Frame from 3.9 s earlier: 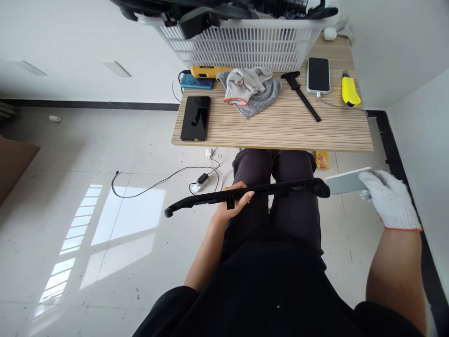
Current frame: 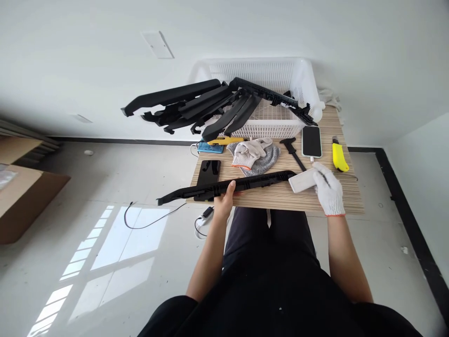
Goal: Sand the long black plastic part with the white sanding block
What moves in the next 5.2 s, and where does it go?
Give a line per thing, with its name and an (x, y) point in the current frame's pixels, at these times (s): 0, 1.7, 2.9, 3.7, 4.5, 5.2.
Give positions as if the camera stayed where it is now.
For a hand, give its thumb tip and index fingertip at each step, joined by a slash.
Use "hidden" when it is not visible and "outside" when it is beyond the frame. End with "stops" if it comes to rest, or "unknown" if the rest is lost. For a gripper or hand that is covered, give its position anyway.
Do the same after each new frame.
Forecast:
long black plastic part: (233, 186) (239, 193) (236, 195) (232, 202) (230, 207) (223, 198)
white sanding block: (304, 180) hidden (279, 172) (277, 183) (281, 182) (250, 233)
left hand: (234, 181)/(235, 179) (243, 190)/(242, 191) (243, 192)/(243, 196) (240, 199)/(243, 201) (244, 201)/(246, 198) (227, 195)/(229, 190)

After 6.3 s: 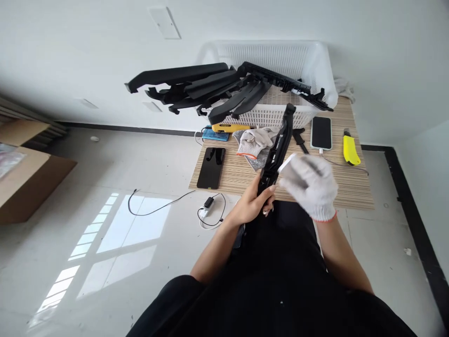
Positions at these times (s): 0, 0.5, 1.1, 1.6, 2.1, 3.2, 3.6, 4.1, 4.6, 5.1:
long black plastic part: (267, 182) (263, 193) (255, 194) (258, 199) (255, 198) (259, 132) (264, 134) (315, 87) (306, 131) (293, 128)
white sanding block: (291, 169) (282, 168) (289, 169) (275, 182) (265, 179) (283, 167) stops
yellow rotary tool: (231, 127) (231, 127) (231, 127) (231, 127) (231, 127) (231, 127) (231, 127) (231, 127) (234, 128) (170, 173)
left hand: (278, 186)/(273, 184) (272, 197)/(265, 196) (265, 196)/(257, 197) (268, 199)/(258, 201) (264, 197)/(254, 199) (273, 151)/(263, 155) (275, 160)/(271, 147) (221, 139)/(222, 131) (228, 133)/(226, 123) (174, 186)/(162, 177)
right hand: (284, 182)/(290, 160) (277, 176)/(281, 154) (279, 177)/(294, 152) (287, 168)/(290, 166) (273, 170)/(273, 169) (250, 210)/(260, 196) (253, 206)/(258, 204) (313, 206)/(313, 192) (325, 210)/(331, 197) (310, 205)/(309, 195)

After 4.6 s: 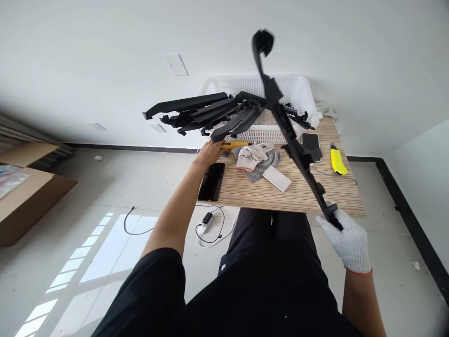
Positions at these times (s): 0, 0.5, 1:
long black plastic part: (295, 145) (283, 143) (196, 171)
yellow rotary tool: (232, 145) (172, 187) (111, 228)
left hand: (226, 150)/(225, 141) (175, 200)/(165, 192) (137, 235)/(125, 231)
right hand: (319, 216)/(323, 203) (304, 212)/(303, 203) (248, 203)/(242, 192)

